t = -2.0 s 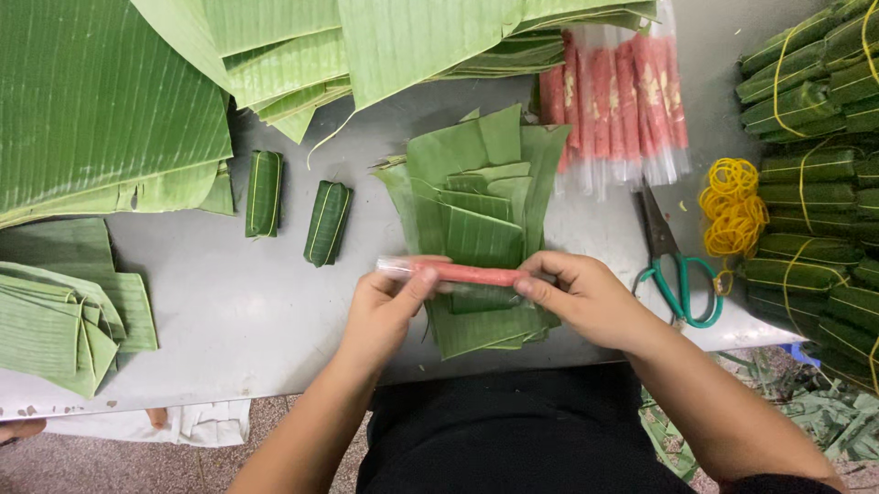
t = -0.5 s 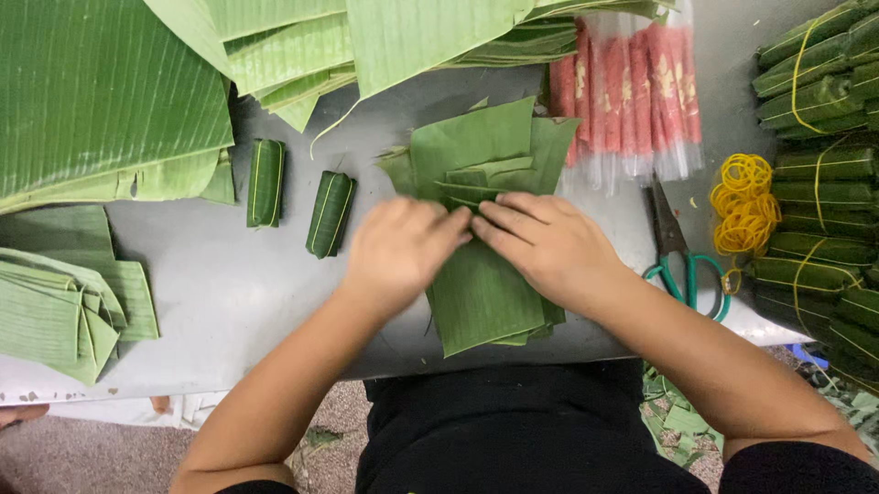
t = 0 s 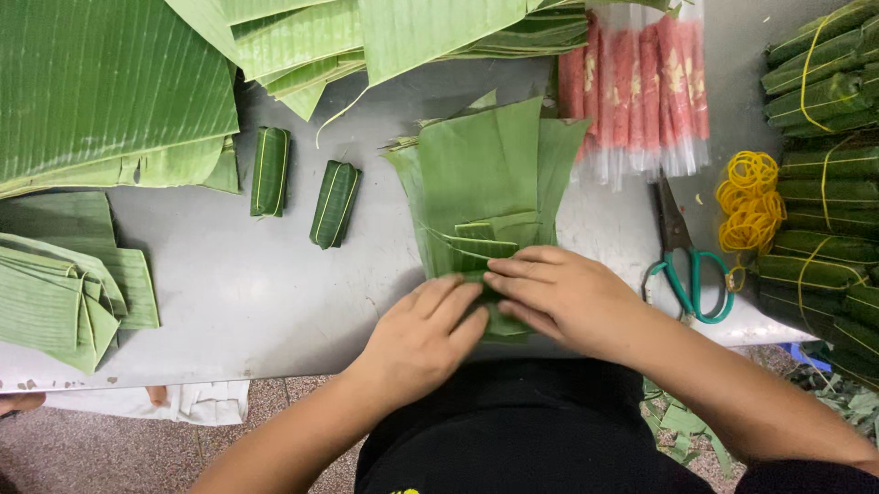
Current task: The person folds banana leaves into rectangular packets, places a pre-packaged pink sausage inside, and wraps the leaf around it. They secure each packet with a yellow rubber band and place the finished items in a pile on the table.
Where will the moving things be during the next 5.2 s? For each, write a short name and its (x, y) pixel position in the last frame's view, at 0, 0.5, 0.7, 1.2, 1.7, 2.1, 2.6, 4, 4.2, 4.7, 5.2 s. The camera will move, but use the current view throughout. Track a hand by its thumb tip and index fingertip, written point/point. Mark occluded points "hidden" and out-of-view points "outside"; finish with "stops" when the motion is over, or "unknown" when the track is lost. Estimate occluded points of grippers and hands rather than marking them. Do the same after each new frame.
banana leaf wrapper rolled into a packet: (481, 226) (481, 220) (481, 228) (476, 197) (467, 167) (459, 135) (485, 250) (522, 329) (525, 288) (572, 326) (557, 300)
left hand: (469, 338)/(479, 314) (480, 270)/(471, 249) (484, 285)/(481, 259) (472, 257)/(469, 224) (463, 204)/(455, 168) (455, 160)/(443, 107) (473, 255)/(489, 203) (512, 334)/(555, 297) (523, 351)/(522, 246) (551, 369)/(581, 269) (540, 343)/(571, 252)
right hand: (508, 312)/(493, 279) (509, 293)/(500, 257) (504, 283)/(498, 250) (494, 250)/(485, 212) (480, 203)/(473, 164) (471, 157)/(468, 107) (507, 246)/(497, 169) (515, 348)/(512, 311) (548, 327)/(548, 271) (592, 277)/(574, 274) (733, 180)/(746, 183)

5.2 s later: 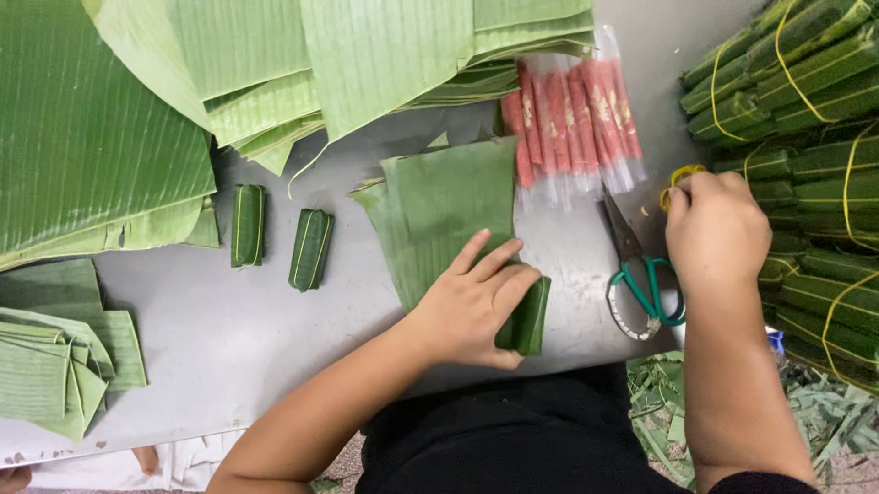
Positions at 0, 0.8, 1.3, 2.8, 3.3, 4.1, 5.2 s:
banana leaf wrapper rolled into a packet: (527, 314) (472, 313) (418, 281) (440, 293) (422, 388) hidden (270, 247)
yellow rubber band: hidden (509, 274) (420, 284) (433, 302) (440, 388) hidden hidden
banana leaf sheet with pale underside: (387, 55) (387, 55) (387, 55) (387, 55) (387, 55) (314, 207) (393, 223)
left hand: (516, 357)/(532, 268) (480, 381)/(464, 252) (447, 320)/(386, 226) (479, 337)/(414, 236) (422, 462)/(435, 317) (314, 251)/(335, 218) (426, 256)/(440, 254)
right hand: (674, 189)/(686, 190) (534, 281)/(532, 268) (477, 357)/(474, 348) (470, 347)/(451, 310) (468, 337)/(444, 333) (422, 305)/(413, 298) (436, 290)/(447, 211)

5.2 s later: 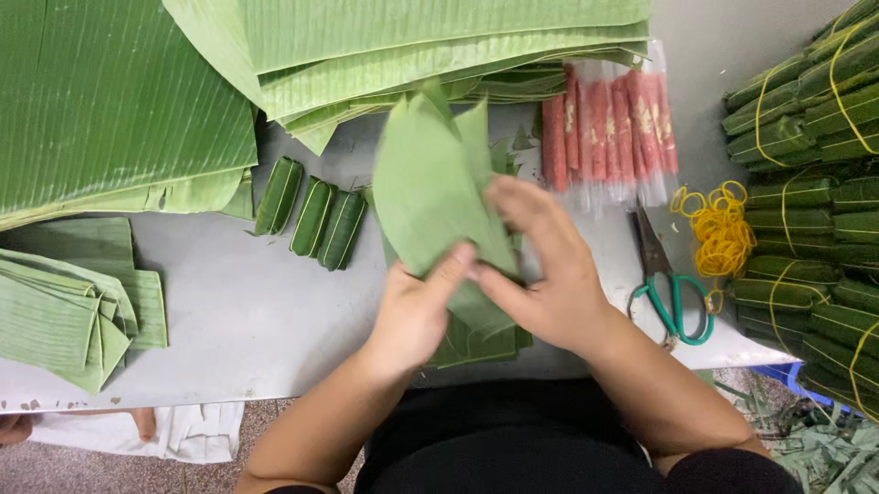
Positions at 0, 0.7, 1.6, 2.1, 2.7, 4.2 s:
banana leaf sheet with pale underside: (442, 206) (323, 193) (498, 303) (522, 345) (477, 277) (466, 266)
left hand: (466, 244)/(477, 244) (337, 224)/(325, 197) (515, 288)/(534, 274) (515, 323)/(527, 309) (480, 367)/(491, 301) (460, 301)/(458, 287)
right hand: (478, 275)/(499, 198) (645, 405)/(633, 385) (535, 441)/(503, 390) (553, 262)/(562, 247) (647, 188)/(644, 186) (485, 309)/(476, 289)

